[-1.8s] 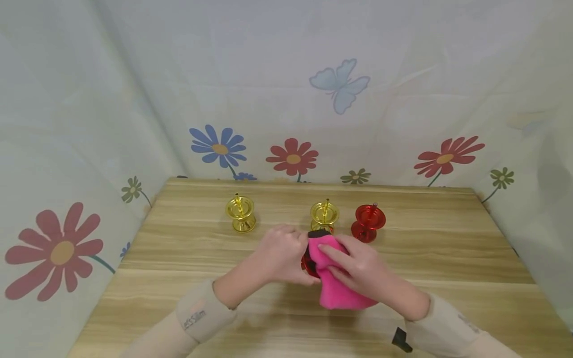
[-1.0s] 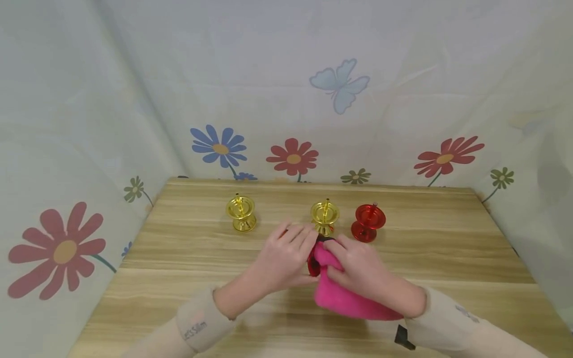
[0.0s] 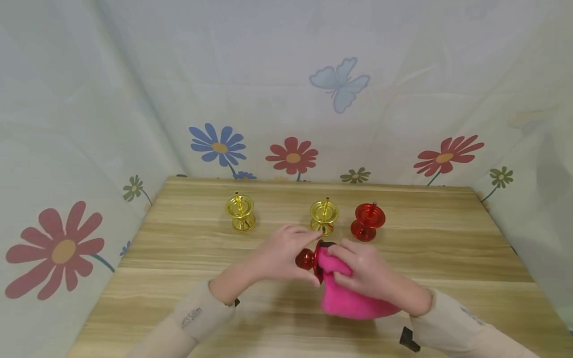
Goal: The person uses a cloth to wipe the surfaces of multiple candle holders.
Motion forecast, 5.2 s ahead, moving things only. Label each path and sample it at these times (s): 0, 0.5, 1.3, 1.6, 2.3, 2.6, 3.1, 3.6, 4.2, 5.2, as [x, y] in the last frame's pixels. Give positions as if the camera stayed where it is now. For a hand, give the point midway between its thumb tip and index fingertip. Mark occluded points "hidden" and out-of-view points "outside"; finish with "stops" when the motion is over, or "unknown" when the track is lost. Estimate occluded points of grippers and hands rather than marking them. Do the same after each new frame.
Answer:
pink cloth with black trim: [346, 289] [343, 289] [339, 289] [338, 286] [335, 286] [337, 282] [347, 267] [337, 268] [335, 272] [345, 284]
red candle holder: [308, 260] [309, 259] [308, 258] [299, 261] [301, 261] [301, 259] [296, 246] [305, 253] [307, 259] [306, 270]
left hand: [315, 258] [313, 256] [313, 255] [311, 256] [310, 259] [310, 259] [298, 244] [310, 250] stops
right hand: [323, 259] [319, 255] [318, 252] [316, 259] [314, 257] [317, 256] [332, 240] [326, 237] [320, 246] [323, 250]

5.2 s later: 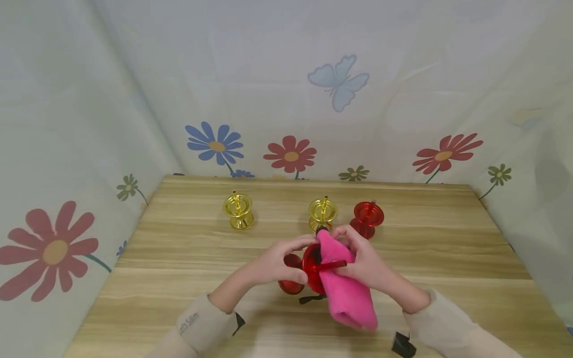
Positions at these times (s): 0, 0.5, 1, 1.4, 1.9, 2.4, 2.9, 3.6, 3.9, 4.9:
pink cloth with black trim: [346, 284] [344, 276] [346, 276] [345, 277] [349, 273] [352, 286] [346, 279] [349, 276] [342, 263] [346, 237]
red candle holder: [306, 271] [312, 252] [308, 254] [310, 253] [313, 249] [311, 273] [314, 253] [314, 272] [317, 277] [304, 244]
left hand: [312, 253] [315, 247] [309, 242] [314, 251] [308, 241] [315, 258] [315, 249] [319, 263] [319, 263] [297, 230]
right hand: [323, 249] [330, 238] [327, 240] [327, 240] [332, 236] [327, 248] [331, 239] [326, 248] [326, 239] [351, 221]

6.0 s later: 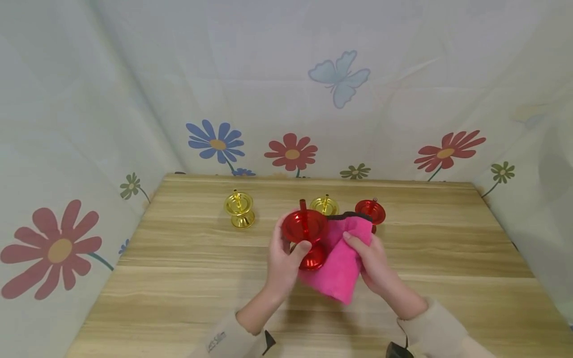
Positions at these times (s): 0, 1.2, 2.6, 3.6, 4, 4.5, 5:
pink cloth with black trim: [341, 259] [323, 268] [352, 278] [356, 274] stops
red candle holder: [306, 237] [304, 230] [323, 251] [325, 251] stops
left hand: [299, 222] [297, 218] [309, 231] [311, 235] [311, 235] [317, 239] [310, 238]
right hand: [335, 231] [314, 240] [336, 242] [337, 239] stops

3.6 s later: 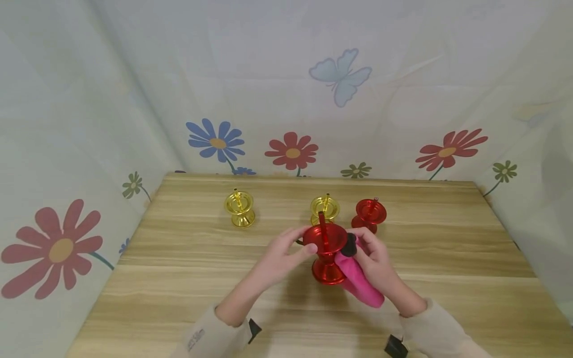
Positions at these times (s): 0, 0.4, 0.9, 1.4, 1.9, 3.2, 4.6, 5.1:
pink cloth with black trim: [356, 274] [360, 274] [361, 273] [357, 272] [351, 272] [370, 257] [375, 255] [380, 253]
red candle holder: [326, 251] [331, 251] [331, 253] [329, 250] [322, 248] [290, 213] [288, 210] [285, 211]
left hand: [312, 235] [311, 235] [318, 239] [311, 238] [319, 243] [288, 209] [292, 205] [316, 210]
right hand: [338, 239] [341, 237] [340, 237] [340, 235] [333, 237] [364, 228] [368, 225] [373, 224]

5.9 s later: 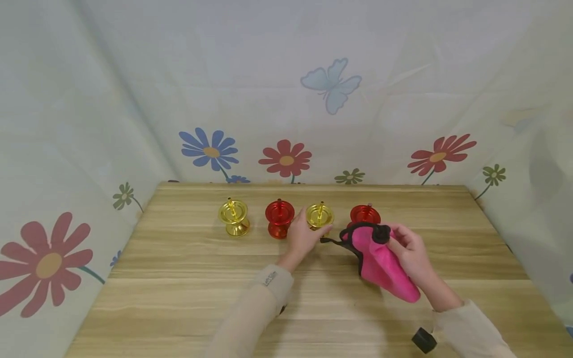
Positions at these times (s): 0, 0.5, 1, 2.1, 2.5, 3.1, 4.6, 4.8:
pink cloth with black trim: [380, 260] [390, 253] [391, 241] [345, 257] [341, 263] [338, 263] [347, 280] [345, 279]
gold candle holder: [319, 218] [318, 231] [317, 248] [318, 264] [316, 267] [313, 270] [312, 260] [310, 261]
left hand: [314, 216] [315, 228] [316, 250] [319, 258] [318, 257] [315, 264] stops
right hand: [374, 230] [388, 226] [392, 214] [339, 266] [329, 262] stops

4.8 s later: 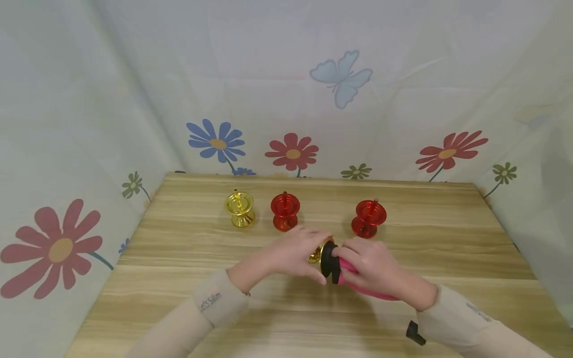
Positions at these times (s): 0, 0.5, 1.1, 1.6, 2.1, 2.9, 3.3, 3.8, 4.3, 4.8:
pink cloth with black trim: [351, 273] [351, 273] [351, 276] [349, 276] [348, 275] [357, 267] [368, 260] [355, 266] [343, 273] [347, 282]
gold candle holder: [317, 255] [316, 252] [318, 253] [315, 253] [311, 255] [308, 246] [306, 246] [315, 250] [314, 250] [321, 260]
left hand: [323, 256] [322, 253] [319, 254] [318, 254] [317, 256] [308, 245] [307, 244] [320, 248] [320, 244] [325, 254]
right hand: [331, 257] [328, 253] [326, 251] [324, 253] [324, 257] [333, 244] [351, 229] [339, 230] [324, 244] [323, 246]

